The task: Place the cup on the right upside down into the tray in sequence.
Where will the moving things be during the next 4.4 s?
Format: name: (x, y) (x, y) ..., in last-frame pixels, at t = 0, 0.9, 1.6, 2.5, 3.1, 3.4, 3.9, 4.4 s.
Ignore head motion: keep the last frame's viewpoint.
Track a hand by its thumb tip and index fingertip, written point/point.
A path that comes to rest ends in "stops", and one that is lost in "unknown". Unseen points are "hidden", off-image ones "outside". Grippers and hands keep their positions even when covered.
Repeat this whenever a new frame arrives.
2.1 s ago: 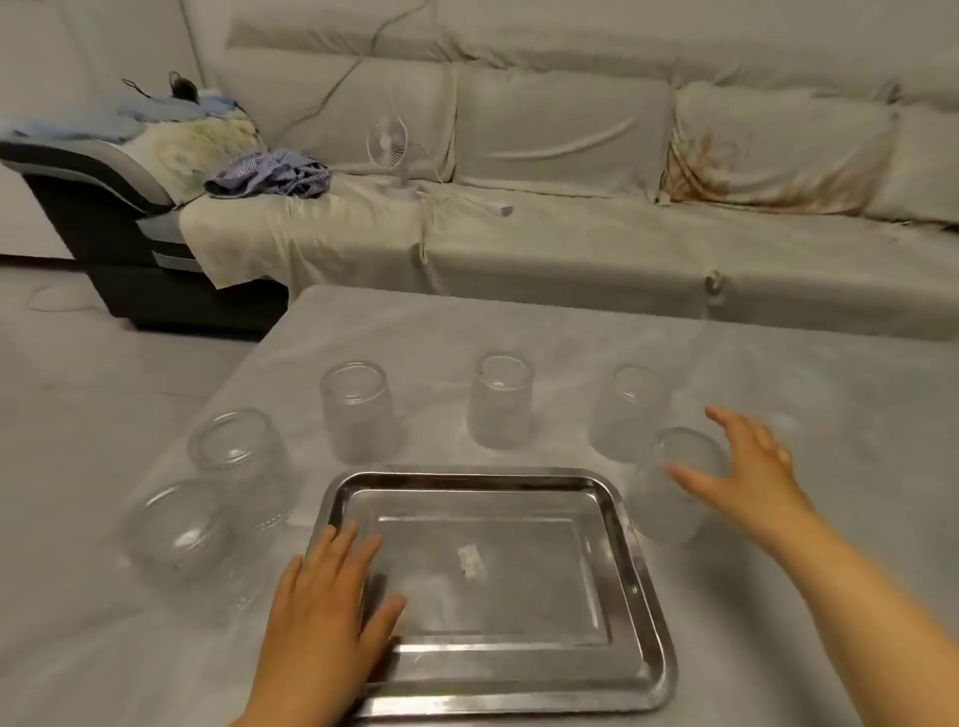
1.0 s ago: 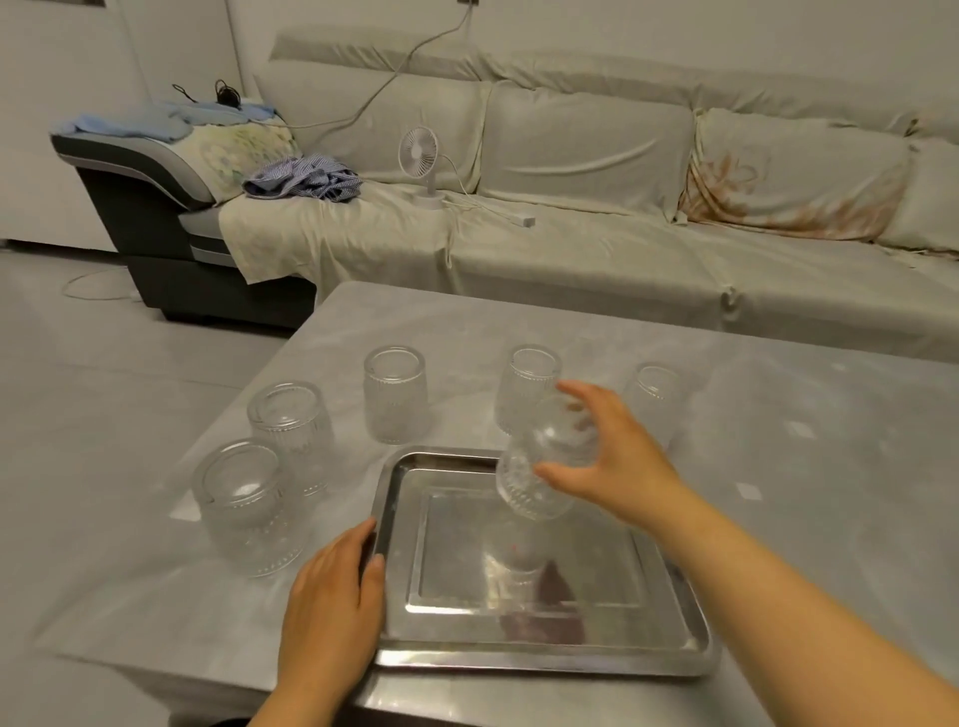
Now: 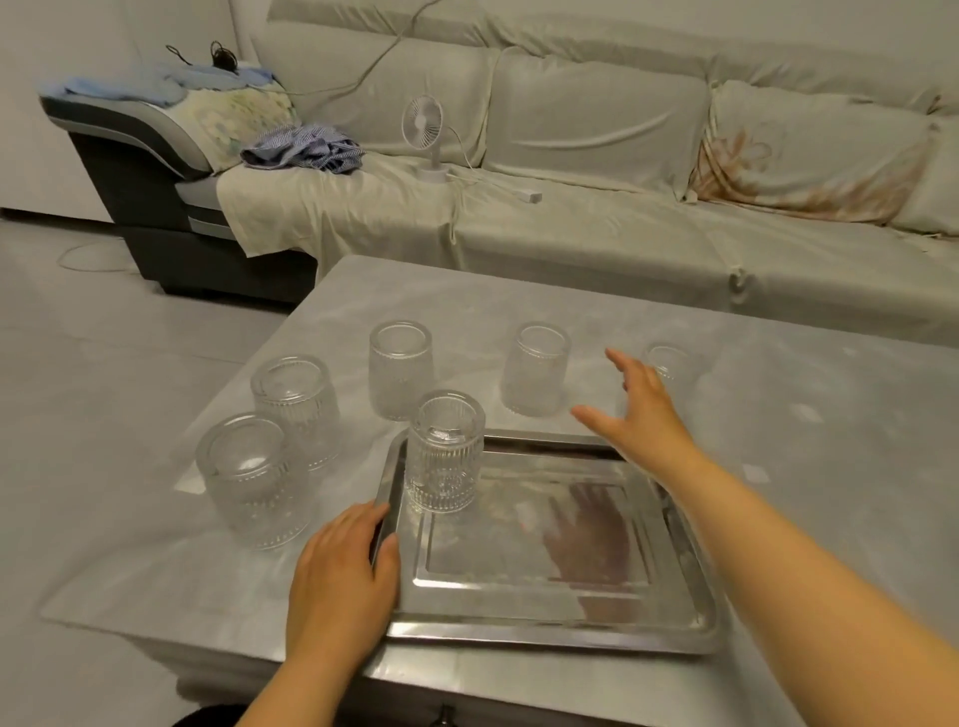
clear ribbed glass cup: (662, 384) (665, 382) (540, 462) stops
clear ribbed glass cup: (535, 367) (535, 367) (535, 367) (530, 366) (616, 364) (646, 443) (631, 468) (624, 475)
left hand: (388, 531)/(388, 495) (390, 543)/(387, 506) (390, 533)/(386, 499) (398, 535)/(386, 501) (397, 541)/(387, 504) (399, 537)/(387, 499) (399, 535)/(387, 495) (319, 578)/(323, 554)
right hand: (569, 404)/(603, 347) (646, 370)/(697, 336) (520, 461)/(545, 385) (514, 359)/(546, 316) (599, 356)/(643, 301) (629, 437)/(664, 372) (611, 468)/(638, 405) (567, 399)/(590, 344)

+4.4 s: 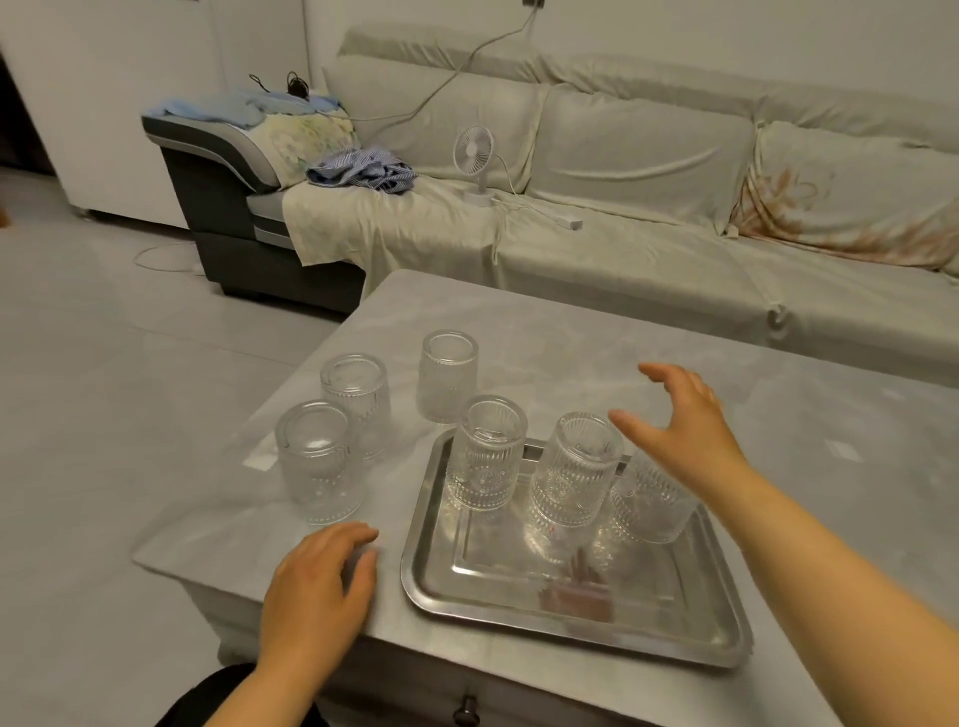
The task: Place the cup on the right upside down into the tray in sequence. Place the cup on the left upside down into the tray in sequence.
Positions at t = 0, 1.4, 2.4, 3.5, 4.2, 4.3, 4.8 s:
clear ribbed glass cup: (447, 376) (463, 312) (481, 535) stops
clear ribbed glass cup: (319, 460) (319, 460) (319, 460) (316, 463) (612, 446) (634, 472) (593, 550)
left hand: (368, 554)/(372, 534) (323, 542)/(277, 497) (439, 592)/(414, 515) (291, 549)/(254, 504) (406, 576)/(390, 512) (420, 576)/(403, 511) (433, 576)/(417, 515)
right hand: (605, 411)/(629, 362) (448, 306)/(474, 235) (461, 541)/(453, 448) (278, 456)/(319, 396) (594, 448)/(611, 343) (623, 481)/(634, 382) (580, 552)/(590, 464)

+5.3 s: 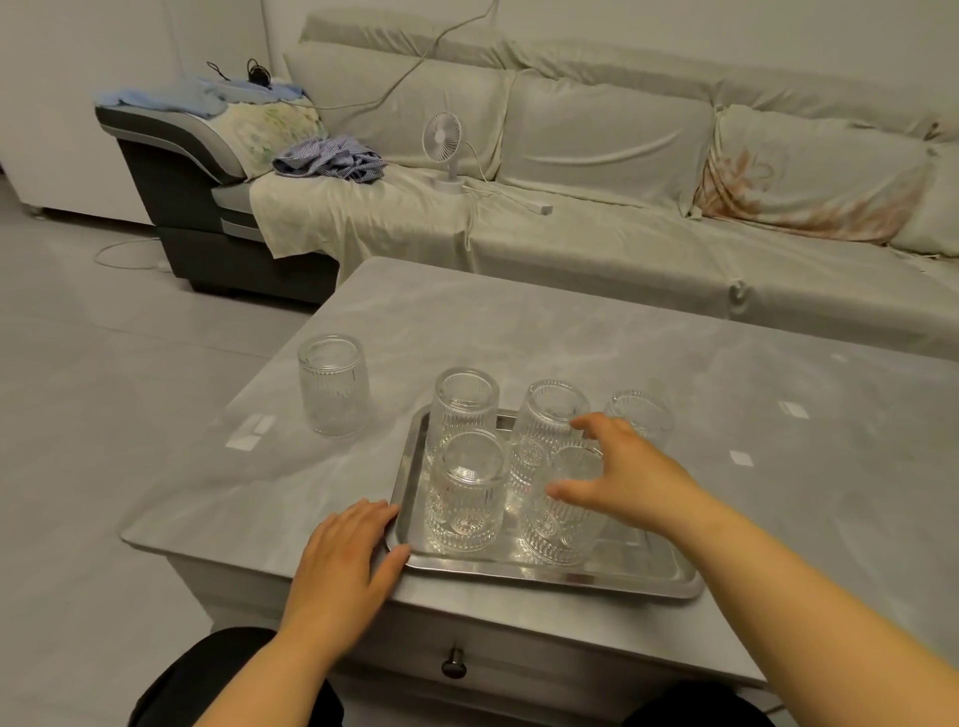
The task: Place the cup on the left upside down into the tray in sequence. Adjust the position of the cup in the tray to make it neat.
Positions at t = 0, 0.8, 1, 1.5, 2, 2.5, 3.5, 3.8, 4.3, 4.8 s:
clear ribbed glass cup: (566, 502) (565, 504) (565, 504) (565, 505) (565, 505) (565, 505) (565, 505) (537, 499) stops
clear ribbed glass cup: (334, 384) (329, 382) (332, 384) (364, 310) (708, 424) (671, 498) (647, 512) (620, 507) stops
left hand: (408, 537)/(400, 494) (323, 500)/(297, 468) (320, 507)/(298, 474) (327, 502)/(313, 469) (411, 529)/(386, 475) (444, 552)/(402, 475) (459, 556)/(410, 471) (458, 554)/(410, 470) (460, 557)/(408, 467) (460, 564)/(407, 471)
right hand: (539, 485)/(559, 413) (305, 381)/(324, 314) (304, 385)/(317, 326) (343, 310)/(370, 237) (695, 425)/(728, 332) (652, 498)/(671, 420) (643, 511)/(662, 465) (610, 515)/(641, 463) (689, 441)/(696, 421) (636, 418)/(628, 406)

